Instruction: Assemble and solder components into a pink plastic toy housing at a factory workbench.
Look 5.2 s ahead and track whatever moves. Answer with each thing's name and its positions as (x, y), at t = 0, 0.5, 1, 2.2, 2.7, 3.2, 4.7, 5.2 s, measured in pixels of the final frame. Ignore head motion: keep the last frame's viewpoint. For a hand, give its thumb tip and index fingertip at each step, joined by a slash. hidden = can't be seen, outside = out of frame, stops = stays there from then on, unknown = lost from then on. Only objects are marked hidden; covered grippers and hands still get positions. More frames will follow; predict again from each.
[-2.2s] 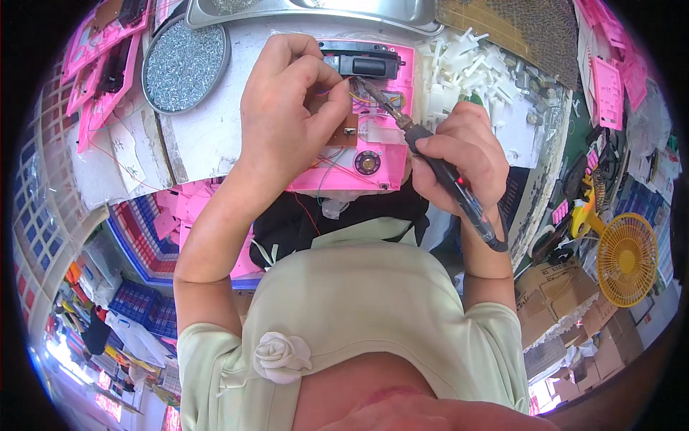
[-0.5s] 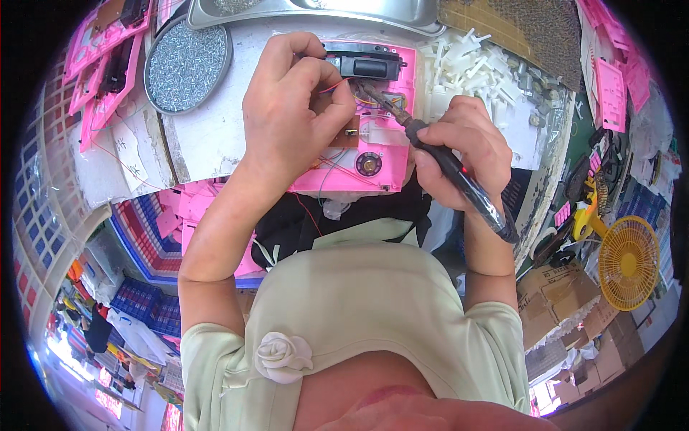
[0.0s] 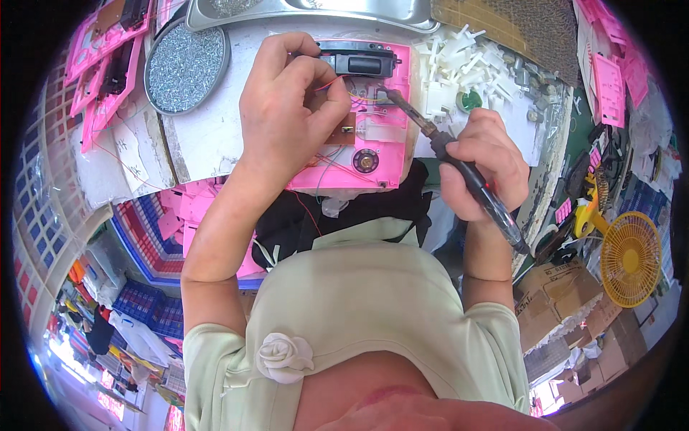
black soldering iron: (459, 164) (474, 160) (504, 164) (483, 198) (462, 196) (463, 196) (466, 194) (494, 206)
left hand: (333, 82)/(325, 78) (331, 82)/(322, 76) (378, 125)/(393, 111) (349, 147)/(353, 140) (348, 149)/(353, 140) (347, 147)/(353, 140) (356, 149)/(361, 138) (355, 151)/(356, 141)
right hand: (440, 157)/(453, 143) (454, 155)/(471, 142) (476, 158)/(500, 145) (456, 197)/(465, 176) (435, 193)/(438, 177) (434, 191)/(436, 175) (436, 194)/(437, 179) (474, 204)/(483, 185)

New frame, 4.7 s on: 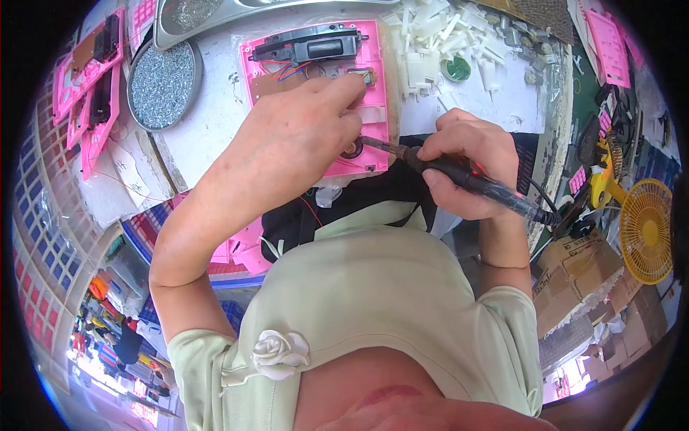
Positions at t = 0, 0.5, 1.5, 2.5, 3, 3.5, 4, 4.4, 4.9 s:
black soldering iron: (452, 170) (489, 180) (618, 173) (618, 173) (618, 173) (618, 173) (618, 173) (618, 173) hidden
left hand: (338, 136)/(342, 124) (338, 138)/(337, 127) (303, 136)/(315, 117) (338, 119)/(347, 81) (347, 111)/(358, 84) (336, 99)/(334, 79) (332, 80)/(327, 69) (324, 92)/(339, 69) (294, 97)/(308, 69)
right hand: (429, 172)/(425, 157) (472, 180)/(478, 158) (600, 189)/(597, 172) (368, 76)/(390, 72) (384, 74)/(394, 71) (386, 77)/(395, 76) (369, 102)/(366, 78) (441, 48)/(450, 17) (613, 54)/(619, 53)

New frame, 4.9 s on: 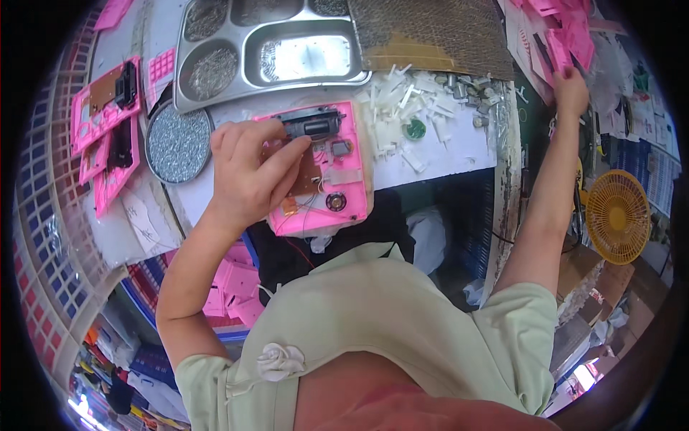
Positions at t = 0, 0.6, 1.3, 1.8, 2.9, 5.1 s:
pink plastic back cover: (560, 52) (352, 143) (358, 108) (373, 106) (390, 113) (384, 120)
thin red lead wire: (300, 252) (300, 252) (300, 252) (285, 240) (282, 224) (292, 216)
left hand: (294, 163)/(306, 142) (308, 163)/(307, 82) (301, 216)/(250, 192) (283, 237)/(292, 242) (281, 225)/(277, 228) (305, 220)/(301, 218)
right hand: (558, 71)/(564, 66) (452, 119)/(426, 78) (393, 140)/(420, 83) (417, 134)/(436, 79) (433, 140)/(453, 86) (444, 147)/(439, 93)

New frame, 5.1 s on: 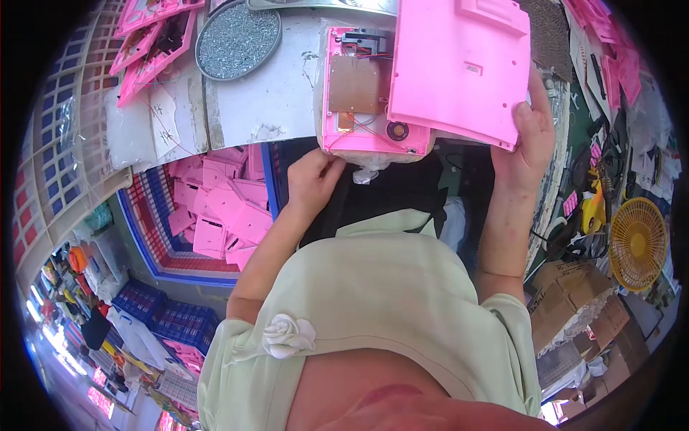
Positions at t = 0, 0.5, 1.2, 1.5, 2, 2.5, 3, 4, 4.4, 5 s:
pink plastic back cover: (461, 67) (468, 70) (349, 105) (374, 86) (379, 88) (373, 92) (378, 89) stops
left hand: (342, 160)/(339, 156) (304, 149)/(295, 136) (303, 143)/(272, 87) (332, 124)/(296, 62) (347, 113)/(324, 56) (327, 122)/(317, 85) (327, 129)/(322, 95) (247, 56)/(241, 55) (232, 47)/(230, 48) (342, 43)/(331, 47)
right hand: (517, 103)/(513, 61) (526, 108)/(519, 68) (395, 162)/(420, 96) (416, 141)/(446, 89) (417, 134)/(431, 95) (405, 131)/(413, 80) (384, 135)/(366, 103) (261, 29)/(261, 22) outside (430, 46)/(430, 38)

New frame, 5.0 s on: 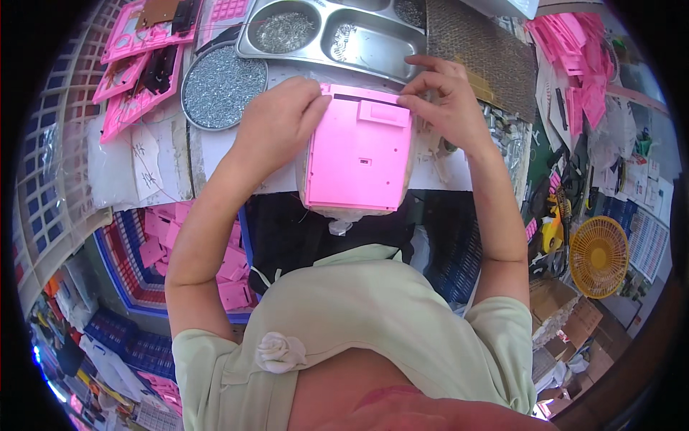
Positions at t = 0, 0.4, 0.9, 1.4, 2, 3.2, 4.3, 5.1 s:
left hand: (326, 102)/(314, 103) (325, 110)/(310, 105) (230, 91)/(221, 93) (293, 139)/(282, 132) (379, 186)/(380, 180) (230, 89)/(229, 85) (360, 173)/(367, 165) (366, 174)/(369, 166)
right hand: (406, 102)/(406, 94) (374, 56)/(371, 38) (235, 62)/(236, 54) (401, 141)/(401, 128) (410, 153)/(410, 140) outside (476, 263)/(472, 210) (436, 246)/(451, 231)

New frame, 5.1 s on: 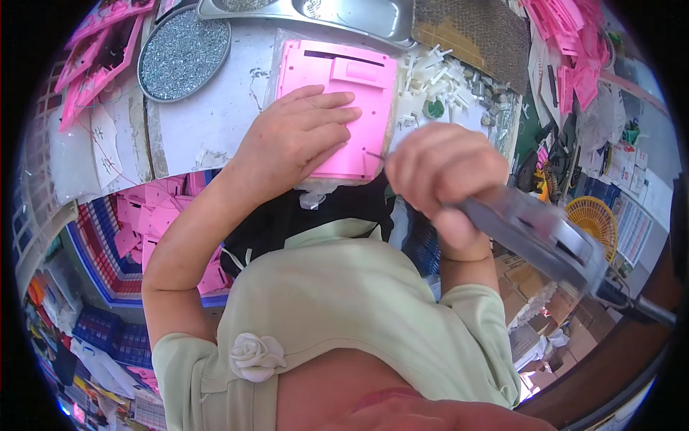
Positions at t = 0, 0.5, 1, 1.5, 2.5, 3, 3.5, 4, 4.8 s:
gray electric screwdriver: (522, 228) (522, 172) (529, 72) (563, 67) outside (409, 1) (408, 5) outside outside
left hand: (340, 142)/(343, 133) (336, 151)/(340, 139) (336, 153)/(340, 142) (340, 141)/(346, 131) (200, 64)/(194, 66) (229, 87)/(215, 88) (261, 109)/(260, 99) (271, 118)/(261, 111) (282, 116)/(271, 111)
right hand: (425, 225)/(442, 207) (415, 149)/(430, 138) (435, 60)/(451, 50) (552, 108)/(531, 42) (278, 5)/outside (275, 37)/(319, 26) (263, 46)/(305, 31) (252, 59)/(284, 35) (268, 27)/(298, 17)

